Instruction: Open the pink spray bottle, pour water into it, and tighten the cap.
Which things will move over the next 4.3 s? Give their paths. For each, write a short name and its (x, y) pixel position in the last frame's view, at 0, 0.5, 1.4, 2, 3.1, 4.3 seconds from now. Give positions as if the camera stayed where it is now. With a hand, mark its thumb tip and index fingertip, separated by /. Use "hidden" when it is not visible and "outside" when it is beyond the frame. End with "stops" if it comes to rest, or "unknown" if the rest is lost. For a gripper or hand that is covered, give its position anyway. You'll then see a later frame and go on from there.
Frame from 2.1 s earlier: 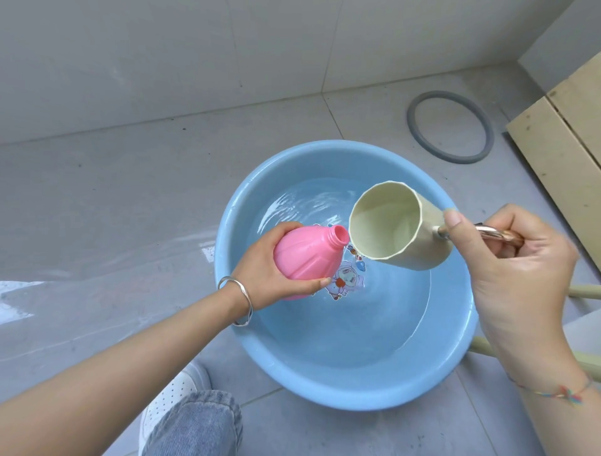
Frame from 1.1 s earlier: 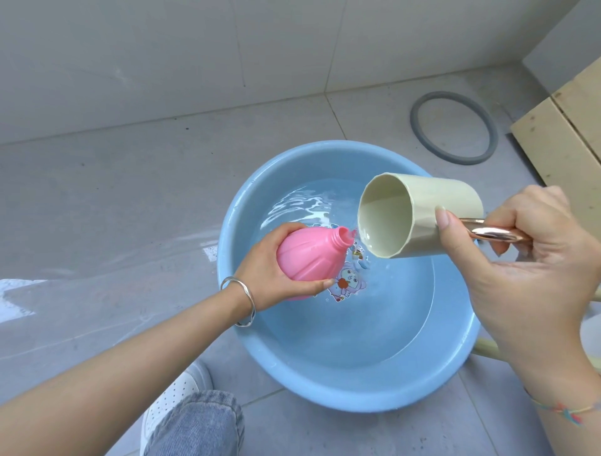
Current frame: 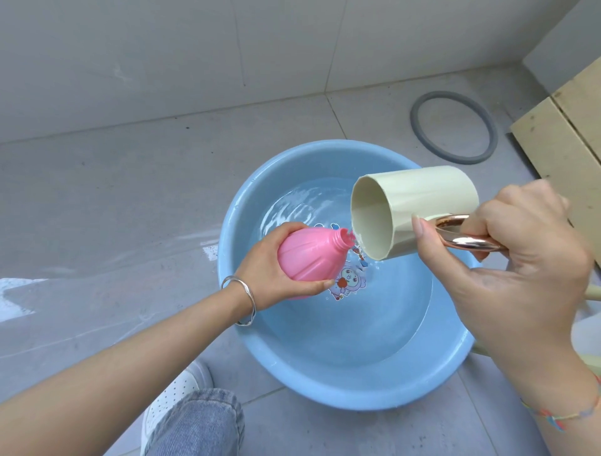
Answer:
pink spray bottle: (313, 255) (312, 253) (540, 121) hidden hidden hidden
left hand: (334, 284)/(314, 232) (333, 283)/(314, 230) outside/(529, 31) unknown

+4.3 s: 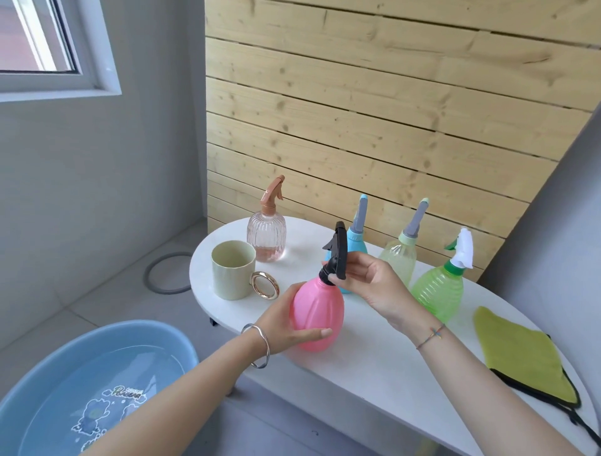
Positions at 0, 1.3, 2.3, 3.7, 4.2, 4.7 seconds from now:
black spray head: (336, 254) (330, 251) (337, 261) (324, 270) (330, 255) (338, 257)
left hand: (330, 331)/(314, 286) (329, 330)/(318, 285) (330, 331)/(318, 286) (334, 285)/(330, 275) (329, 313)/(314, 275) (326, 323)/(315, 283)
right hand: (329, 278)/(328, 263) (331, 278)/(330, 261) (324, 263)/(328, 247) (339, 257)/(324, 258) (347, 253)/(351, 262) (315, 279)/(324, 270)

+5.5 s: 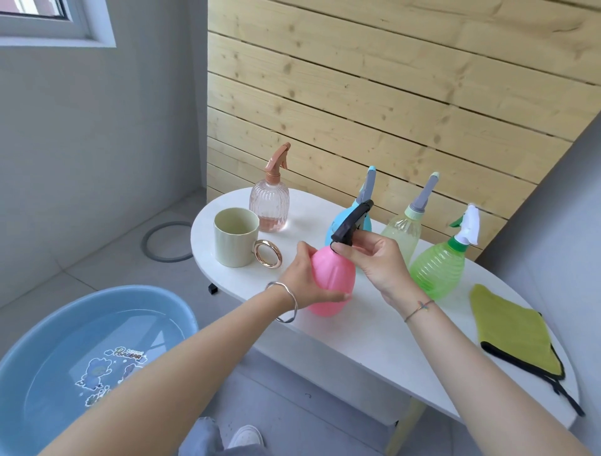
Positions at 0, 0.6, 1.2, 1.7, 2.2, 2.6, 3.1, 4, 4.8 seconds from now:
pink spray bottle: (331, 280) (341, 280) (344, 277) (345, 284) (344, 283) (336, 249) (297, 212) (299, 211) (307, 209)
black spray head: (350, 224) (365, 225) (366, 223) (368, 229) (366, 226) (361, 184) (318, 168) stops
left hand: (346, 293)/(317, 255) (350, 291)/(337, 251) (361, 299)/(340, 257) (348, 309)/(336, 258) (348, 306)/(335, 257) (305, 202)/(304, 198) (275, 193)/(252, 169) (278, 203)/(261, 179) (286, 191)/(261, 175)
right hand: (332, 246)/(334, 236) (344, 244)/(349, 234) (348, 245)/(347, 232) (348, 256)/(347, 236) (349, 252)/(350, 235) (345, 210)/(344, 197) (305, 187)/(306, 178) (309, 187)/(310, 181) (355, 211)/(375, 192)

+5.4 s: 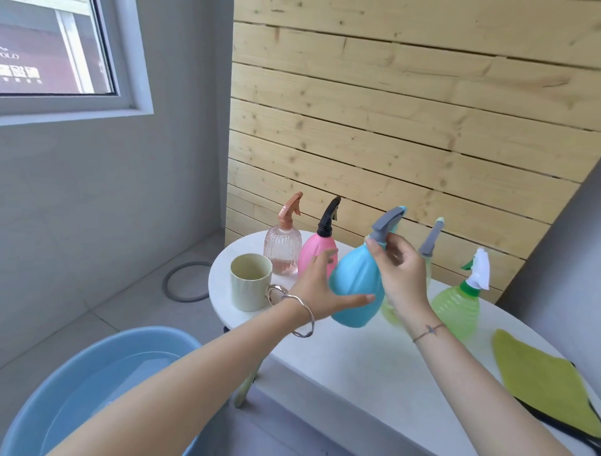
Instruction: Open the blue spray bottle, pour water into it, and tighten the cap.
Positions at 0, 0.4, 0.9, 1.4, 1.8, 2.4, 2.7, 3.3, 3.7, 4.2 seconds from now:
blue spray bottle: (357, 285) (363, 291) (364, 279) (365, 273) (364, 274) (344, 305) (320, 300) (283, 313) (266, 317) (174, 324)
gray and blue spray head: (386, 226) (396, 216) (408, 200) (415, 196) (410, 195) (453, 158) (388, 223) (341, 326) (335, 332) (335, 332)
left hand: (371, 297)/(337, 249) (388, 307)/(362, 264) (381, 281)/(363, 252) (360, 244)/(362, 258) (358, 254)/(360, 263) (361, 307)/(346, 281) (333, 302)/(320, 274) (294, 318)/(281, 282) (280, 324)/(263, 291) (184, 331)/(167, 304)
right hand: (368, 239)/(371, 236) (378, 230)/(372, 227) (400, 214)/(382, 214) (406, 207)/(390, 203) (399, 208)/(386, 203) (437, 165)/(427, 166) (390, 229)/(383, 234) (338, 334)/(350, 336) (310, 295)/(313, 292) (280, 289)/(270, 301)

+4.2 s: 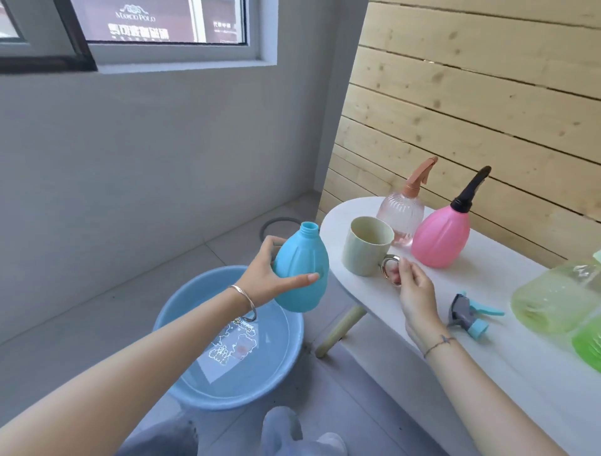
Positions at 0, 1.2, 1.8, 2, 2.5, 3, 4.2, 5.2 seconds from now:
cream mug with metal ring handle: (367, 245) (241, 310) (233, 320) (234, 319) (225, 294) (219, 292) (213, 286) (207, 284)
blue spray bottle: (300, 269) (200, 314) (194, 319) (194, 319) (202, 322) (210, 324) stops
left hand: (315, 278)/(293, 249) (207, 307)/(196, 302) (204, 317)/(192, 304) (204, 319)/(192, 305) (215, 329)/(205, 309) (222, 335)/(213, 311) stops
right hand: (400, 259)/(387, 269) (256, 306)/(267, 314) (249, 322)/(259, 324) (258, 310)/(269, 324) (263, 290)/(275, 297) (255, 286)/(271, 295) (250, 283)/(264, 289) (240, 282)/(254, 288)

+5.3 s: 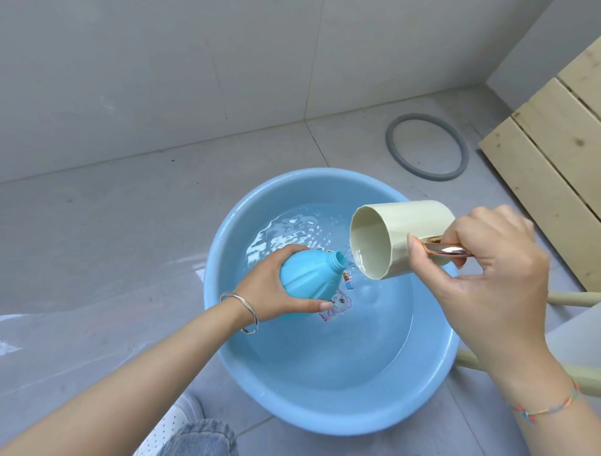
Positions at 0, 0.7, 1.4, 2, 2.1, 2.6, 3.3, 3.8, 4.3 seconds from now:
cream mug with metal ring handle: (400, 239) (389, 233) (374, 288) (364, 289) (368, 284) (381, 253) (383, 252) (391, 248) (393, 246)
blue spray bottle: (312, 275) (311, 277) (295, 267) (291, 266) (290, 264) (300, 270) (306, 277) stops
left hand: (331, 307)/(314, 255) (331, 307)/(314, 255) (317, 290)/(297, 246) (315, 287)/(292, 247) (313, 286)/(292, 247) (324, 300)/(303, 253) (328, 308)/(309, 255) stops
right hand: (419, 231)/(452, 263) (401, 232)/(425, 267) (383, 279)/(405, 291) (378, 279)/(403, 295) (390, 272)/(417, 294) (432, 245)/(460, 281) (420, 245)/(454, 277) (425, 243)/(455, 274) (419, 239)/(449, 271)

